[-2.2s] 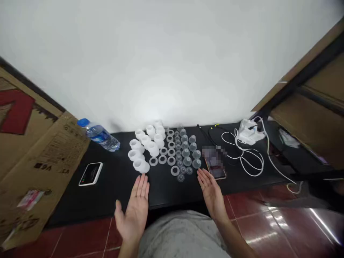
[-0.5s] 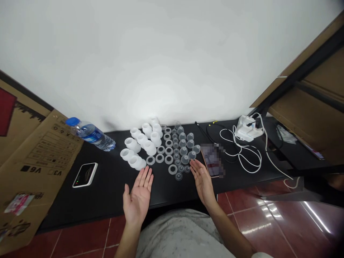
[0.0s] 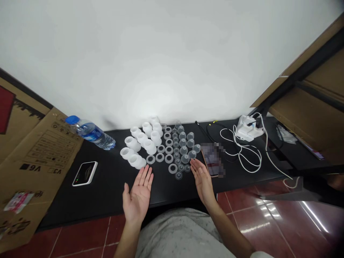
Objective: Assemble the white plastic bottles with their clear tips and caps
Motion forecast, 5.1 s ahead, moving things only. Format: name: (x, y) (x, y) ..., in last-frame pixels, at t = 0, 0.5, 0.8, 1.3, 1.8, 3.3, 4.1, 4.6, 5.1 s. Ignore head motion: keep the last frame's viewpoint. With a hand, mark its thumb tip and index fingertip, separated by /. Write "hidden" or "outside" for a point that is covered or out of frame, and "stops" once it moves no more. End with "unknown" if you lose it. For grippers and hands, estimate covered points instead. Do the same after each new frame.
translucent screw collar ring: (173, 168) (173, 168) (173, 168) (173, 168) (173, 168) (172, 174) (172, 178) stops
left hand: (126, 182)/(144, 167) (124, 183)/(143, 167) (124, 183)/(144, 167) (127, 183)/(143, 167) (131, 184)/(144, 167) (171, 182)/(174, 177) (171, 184)/(171, 183) stops
right hand: (200, 167)/(196, 160) (202, 167)/(196, 160) (205, 165)/(196, 160) (206, 165)/(196, 159) (204, 167)/(196, 159) (188, 175)/(187, 166) (189, 172)/(189, 169) (189, 169)/(190, 166) (194, 168)/(195, 165)

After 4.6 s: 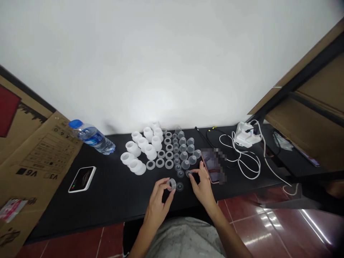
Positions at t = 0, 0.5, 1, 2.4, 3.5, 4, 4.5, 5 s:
translucent screw collar ring: (171, 184) (171, 184) (178, 192) (169, 183) stops
clear silicone nipple tip: (189, 173) (194, 171) (191, 175) (170, 183) stops
left hand: (171, 190)/(171, 190) (171, 191)/(171, 190) (177, 198)/(177, 194) (170, 189)/(168, 179) stops
right hand: (190, 175)/(190, 172) (195, 174)/(196, 171) (193, 177)/(193, 174) (174, 199)/(172, 183) (173, 201)/(172, 179) (178, 190)/(176, 183) (178, 188)/(173, 186) (179, 189)/(177, 189)

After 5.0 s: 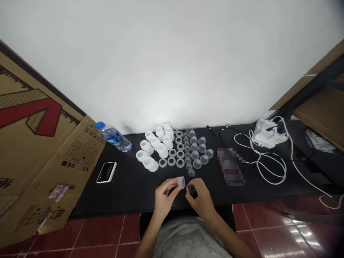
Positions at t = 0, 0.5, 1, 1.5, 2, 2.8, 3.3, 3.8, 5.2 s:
translucent screw collar ring: (181, 182) (184, 184) (185, 186) (184, 187) (182, 182) (185, 181) (184, 182) (185, 180) (174, 173)
clear silicone nipple tip: (180, 182) (183, 184) (183, 186) (182, 187) (180, 182) (182, 181) (182, 182) (182, 181) (171, 174)
left hand: (181, 187)/(180, 179) (182, 188)/(182, 180) (181, 189)/(184, 183) (181, 188)/(182, 189) (179, 182)/(179, 182) (179, 183)/(179, 182) (178, 182)/(177, 182) (178, 182)/(177, 183) (167, 175)/(166, 176)
right hand: (190, 188)/(188, 189) (188, 190)/(183, 188) (188, 193)/(185, 188) (183, 193)/(186, 181) (180, 188)/(181, 175) (184, 185)/(185, 176) (184, 186)/(185, 177) (185, 184)/(186, 177) (189, 185)/(184, 180)

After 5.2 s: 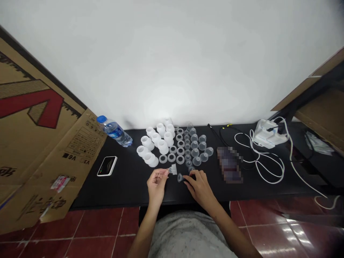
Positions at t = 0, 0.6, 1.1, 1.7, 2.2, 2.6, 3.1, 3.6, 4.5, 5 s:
clear silicone nipple tip: (180, 178) (182, 178) (186, 182) (189, 184) (192, 183) (192, 183) (193, 182) (193, 179) stops
right hand: (188, 181)/(183, 176) (188, 181)/(186, 182) (192, 180)/(189, 180) (193, 182)/(189, 184) (195, 182)/(190, 180) (194, 181)/(192, 179) (195, 178)/(195, 175) (194, 176)/(196, 168) (194, 178)/(196, 170) (193, 179)/(194, 174)

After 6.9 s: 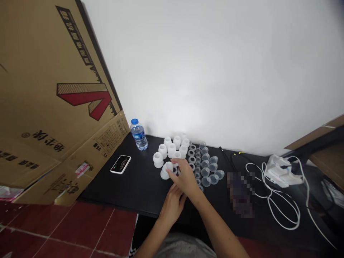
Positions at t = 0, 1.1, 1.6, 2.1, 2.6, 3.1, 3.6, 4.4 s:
translucent screw collar ring: hidden (178, 184) (191, 185) (192, 185) (195, 180) (195, 184) (190, 191) (190, 194)
clear silicone nipple tip: hidden (175, 185) (191, 184) (192, 184) (198, 179) (199, 184) (194, 192) (194, 194)
white plastic bottle: (167, 171) (189, 187) (188, 188) (188, 189) (185, 190) (181, 187) (175, 191) (175, 191)
left hand: (184, 194)/(191, 188) (178, 189)/(173, 181) (189, 189)/(190, 180) (187, 195)/(185, 183) (178, 189)/(180, 184) (170, 182)/(175, 179) (175, 192)/(169, 183) (168, 188)/(173, 186)
right hand: (169, 169)/(171, 161) (192, 191)/(193, 182) (198, 193)/(194, 180) (191, 189)/(191, 179) (201, 181)/(199, 178) (200, 185)/(198, 180) (195, 192)/(194, 191) (196, 196)/(195, 194)

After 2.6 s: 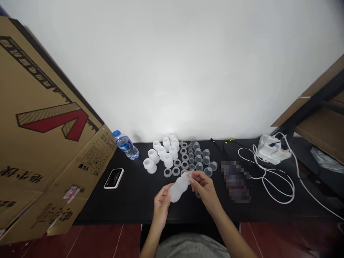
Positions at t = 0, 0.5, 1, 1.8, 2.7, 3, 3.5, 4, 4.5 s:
translucent screw collar ring: (186, 178) (187, 182) (183, 190) (183, 192) (184, 189) stops
clear silicone nipple tip: (189, 176) (190, 180) (187, 189) (188, 192) (188, 188) (190, 189) (190, 189) (192, 191) (190, 188)
white plastic bottle: (178, 189) (174, 187) (169, 193) (170, 193) (170, 192) stops
left hand: (171, 190)/(175, 185) (162, 185)/(169, 181) (168, 194)/(162, 186) (161, 191)/(168, 188) (170, 193)/(166, 184) stops
right hand: (190, 178)/(189, 175) (190, 182)/(189, 177) (187, 189)/(187, 189) (189, 193)/(187, 192) (190, 190)/(188, 186) (191, 185)/(192, 193) (190, 185)/(192, 192) (192, 185)/(194, 195) (190, 187)/(191, 191)

